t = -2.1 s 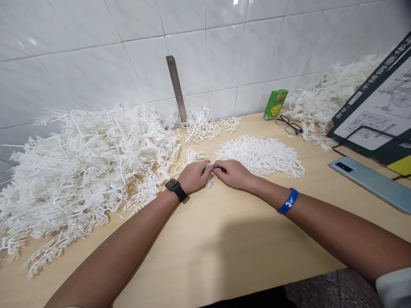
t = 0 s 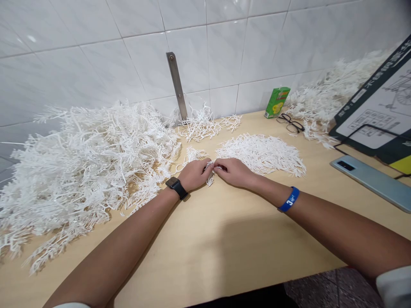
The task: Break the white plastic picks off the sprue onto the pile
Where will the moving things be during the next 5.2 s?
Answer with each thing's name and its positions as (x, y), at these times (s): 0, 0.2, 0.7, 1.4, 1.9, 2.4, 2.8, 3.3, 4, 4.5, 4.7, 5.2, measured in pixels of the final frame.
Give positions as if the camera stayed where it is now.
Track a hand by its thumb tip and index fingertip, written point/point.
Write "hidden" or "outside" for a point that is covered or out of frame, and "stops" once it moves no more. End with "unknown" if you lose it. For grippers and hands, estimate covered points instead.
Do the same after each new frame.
left hand: (214, 165)/(209, 172) (214, 165)/(210, 172) (214, 166)/(210, 171) (209, 169)/(210, 172) (208, 170)/(210, 174) (216, 172)/(214, 173) (219, 175)/(222, 175) (221, 175)/(222, 178) (221, 170)/(219, 175) (220, 168)/(218, 172) (217, 167)/(215, 170) (211, 165)/(214, 161)
right hand: (215, 168)/(216, 172) (215, 168)/(216, 172) (216, 168)/(216, 171) (217, 168)/(217, 172) (217, 170)/(220, 175) (216, 168)/(221, 175) (218, 174)/(223, 177) (216, 175)/(228, 177) (220, 170)/(227, 174) (220, 167)/(228, 172) (219, 165)/(221, 170) (216, 163)/(216, 164)

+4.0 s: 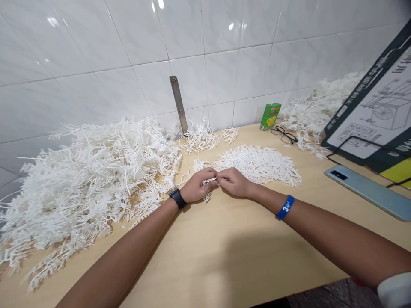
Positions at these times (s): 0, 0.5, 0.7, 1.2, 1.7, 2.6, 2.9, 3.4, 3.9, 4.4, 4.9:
white plastic sprue with picks: (209, 184) (210, 183) (209, 180) (208, 178) (209, 176) (209, 177) (209, 178) (209, 177) (209, 179) (204, 177) (205, 176)
left hand: (220, 181)/(218, 186) (219, 179)/(218, 182) (217, 178)/(214, 180) (211, 176)/(214, 172) (212, 176)/(213, 176) (214, 178)/(216, 176) (216, 179)/(215, 176) (211, 180)/(213, 179) (212, 177)/(214, 175) (212, 174)/(213, 175) (210, 175)/(213, 167)
right hand: (219, 180)/(227, 185) (219, 178)/(227, 183) (219, 176)/(221, 181) (216, 174)/(215, 175) (216, 174)/(214, 175) (216, 174)/(222, 180) (217, 175)/(219, 180) (215, 177)/(218, 181) (214, 175)/(218, 183) (216, 174)/(219, 182) (230, 157)/(234, 163)

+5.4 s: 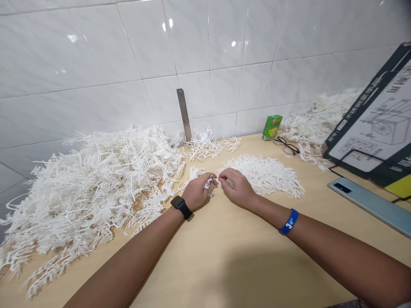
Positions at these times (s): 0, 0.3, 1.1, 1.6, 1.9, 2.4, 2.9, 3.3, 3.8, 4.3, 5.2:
left hand: (204, 189)/(217, 179) (212, 184)/(217, 183) (214, 187)/(219, 183) (212, 186)/(216, 185) (214, 184)/(216, 185) (214, 184)/(216, 184) (213, 185)/(215, 184) (213, 186)/(214, 186) stops

